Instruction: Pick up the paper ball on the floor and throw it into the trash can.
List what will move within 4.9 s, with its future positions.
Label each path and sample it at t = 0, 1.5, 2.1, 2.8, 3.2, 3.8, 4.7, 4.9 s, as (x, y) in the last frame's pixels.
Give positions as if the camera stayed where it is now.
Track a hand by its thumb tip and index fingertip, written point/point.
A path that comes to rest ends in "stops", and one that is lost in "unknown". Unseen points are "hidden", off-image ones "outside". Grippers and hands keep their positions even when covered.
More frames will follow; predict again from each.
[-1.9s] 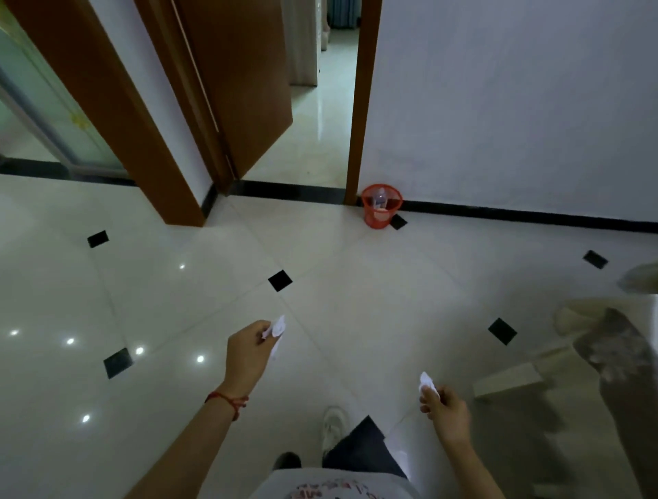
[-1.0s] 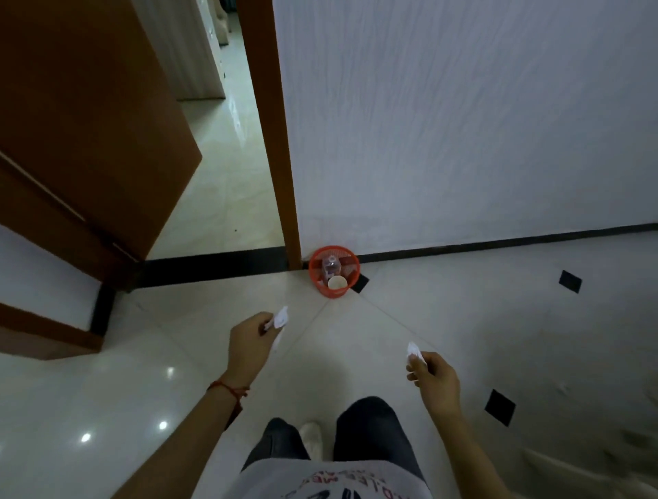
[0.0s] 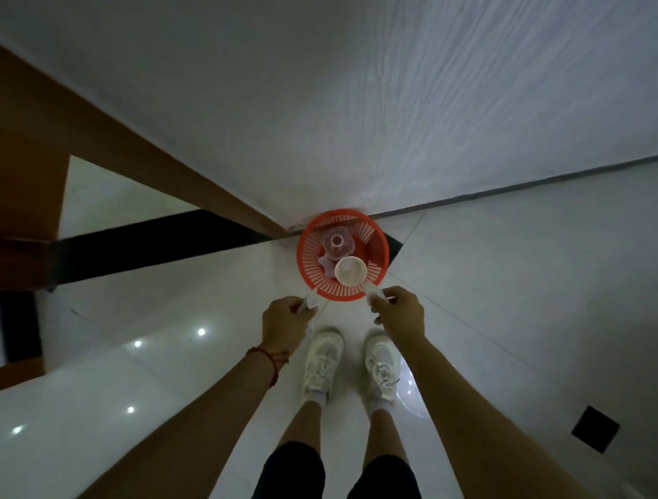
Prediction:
left hand: (314, 304)/(309, 320) outside outside outside outside outside outside outside
right hand: (370, 293)/(374, 297) outside outside outside outside outside outside outside

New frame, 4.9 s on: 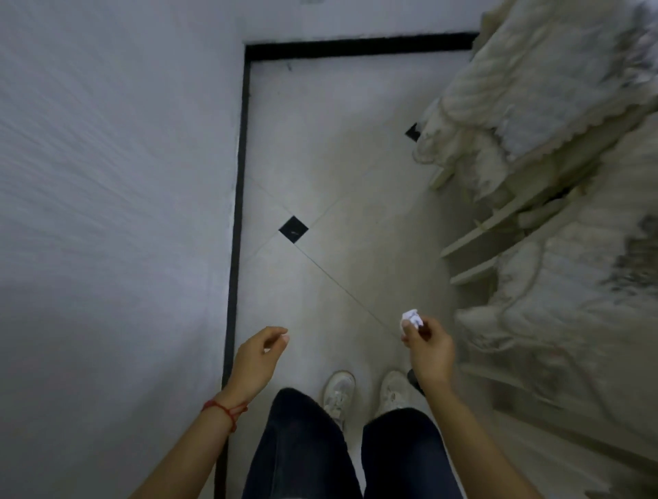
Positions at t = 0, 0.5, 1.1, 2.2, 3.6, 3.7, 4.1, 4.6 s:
crumpled white paper ball: (411, 321) outside outside outside outside outside outside outside
left hand: (285, 337)/(289, 329) (387, 465)/(386, 448) outside outside outside outside outside outside
right hand: (405, 322)/(403, 330) outside outside outside outside outside outside outside

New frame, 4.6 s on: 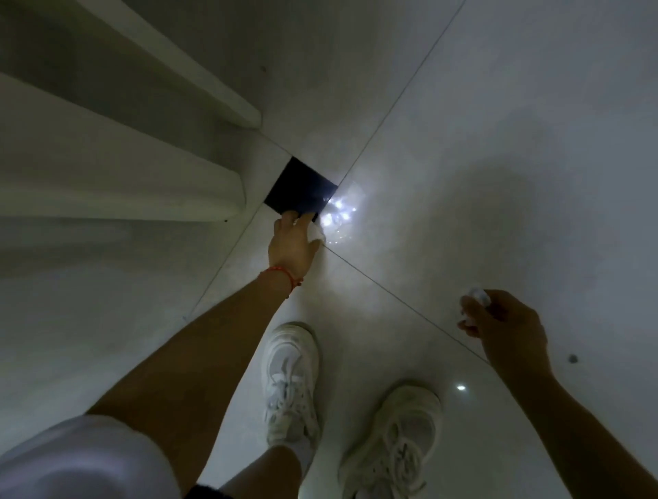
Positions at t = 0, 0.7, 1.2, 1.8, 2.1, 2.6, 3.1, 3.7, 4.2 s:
crumpled white paper ball: (478, 299) (630, 381) hidden hidden hidden hidden hidden hidden hidden
crumpled white paper ball: (306, 245) (307, 315) hidden hidden hidden hidden hidden hidden hidden
left hand: (316, 237)/(310, 212) (322, 314)/(311, 285) unknown
right hand: (462, 293)/(462, 299) (580, 360)/(583, 367) unknown

